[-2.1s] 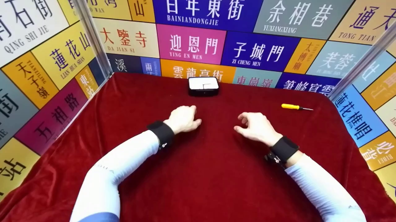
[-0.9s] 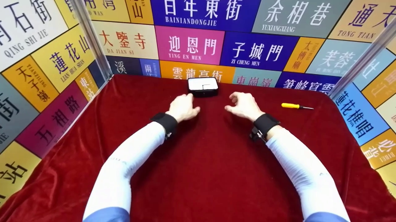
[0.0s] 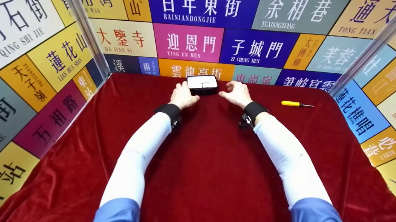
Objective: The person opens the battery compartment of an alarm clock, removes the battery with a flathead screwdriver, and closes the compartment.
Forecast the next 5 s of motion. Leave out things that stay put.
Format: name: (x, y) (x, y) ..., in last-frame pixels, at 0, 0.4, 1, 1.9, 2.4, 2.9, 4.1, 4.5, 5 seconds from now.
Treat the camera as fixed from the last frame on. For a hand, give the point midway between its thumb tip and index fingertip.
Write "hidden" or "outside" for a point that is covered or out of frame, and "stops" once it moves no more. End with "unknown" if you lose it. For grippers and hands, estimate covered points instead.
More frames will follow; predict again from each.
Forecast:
black alarm clock with white face: (202, 85) (202, 85) (202, 84) (202, 83) (201, 84) (201, 87) (207, 94) (207, 96) (210, 101)
right hand: (227, 87) (225, 85) (215, 86) (214, 86) (217, 84) (219, 85) (224, 91) (225, 94) (228, 98)

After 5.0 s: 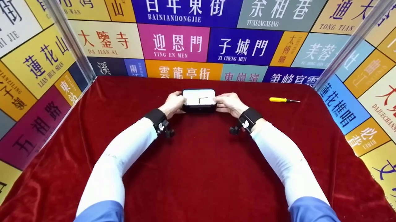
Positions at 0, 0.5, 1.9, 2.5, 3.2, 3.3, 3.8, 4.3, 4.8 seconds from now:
black alarm clock with white face: (199, 101) (202, 105) (206, 120) stops
left hand: (188, 94) (192, 99) (196, 111) (198, 111) (197, 112) (197, 112) (197, 108) (201, 120) (200, 119)
right hand: (217, 97) (220, 103) (225, 118) (223, 127) stops

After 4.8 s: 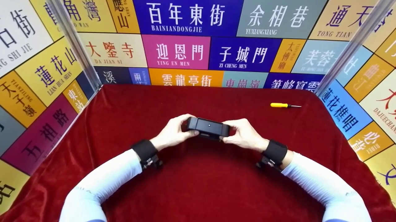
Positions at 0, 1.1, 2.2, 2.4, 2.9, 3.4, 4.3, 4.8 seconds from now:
black alarm clock with white face: (209, 128) (210, 131) (209, 131) (210, 131) (214, 132) (215, 135) stops
left hand: (202, 124) (205, 124) (207, 124) (208, 127) (210, 130) (212, 133) stops
right hand: (222, 131) (226, 120) (221, 130) (221, 131) (224, 131) (225, 132) (217, 127) (216, 127)

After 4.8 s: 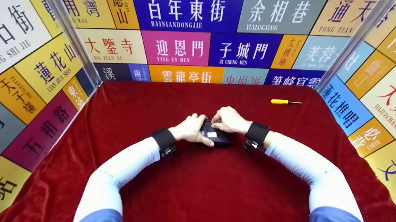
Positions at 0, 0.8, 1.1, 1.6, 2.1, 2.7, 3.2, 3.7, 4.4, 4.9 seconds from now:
small black battery cover: (211, 128) (212, 128) (212, 128) (214, 125) (219, 120) (228, 118) (235, 117) (242, 118) (247, 122) (250, 125)
right hand: (216, 123) (217, 122) (217, 122) (219, 120) (224, 116) (233, 112) (241, 112) (248, 114) (253, 118) (256, 121)

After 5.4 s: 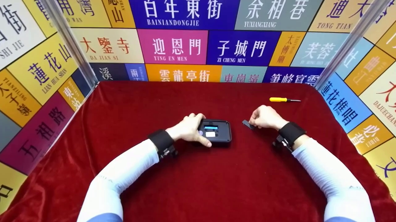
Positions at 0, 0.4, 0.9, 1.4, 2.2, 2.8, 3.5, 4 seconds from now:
right hand: (255, 121) (255, 121) (256, 116) (265, 109) (277, 98) (278, 100) (283, 101) (283, 91)

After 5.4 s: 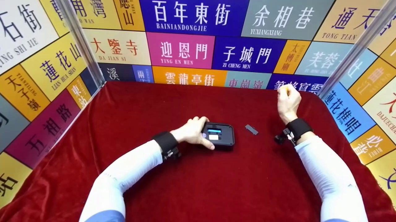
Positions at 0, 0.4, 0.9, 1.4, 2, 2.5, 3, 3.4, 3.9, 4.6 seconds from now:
yellow-handled screwdriver: (285, 98) (283, 100) (277, 104) (268, 108) (258, 111) (250, 115) (240, 114) (236, 114) (231, 116) (227, 116)
right hand: (283, 88) (282, 89) (279, 90) (268, 93) (259, 95) (256, 97) (246, 99) (240, 102) (235, 104) (229, 104)

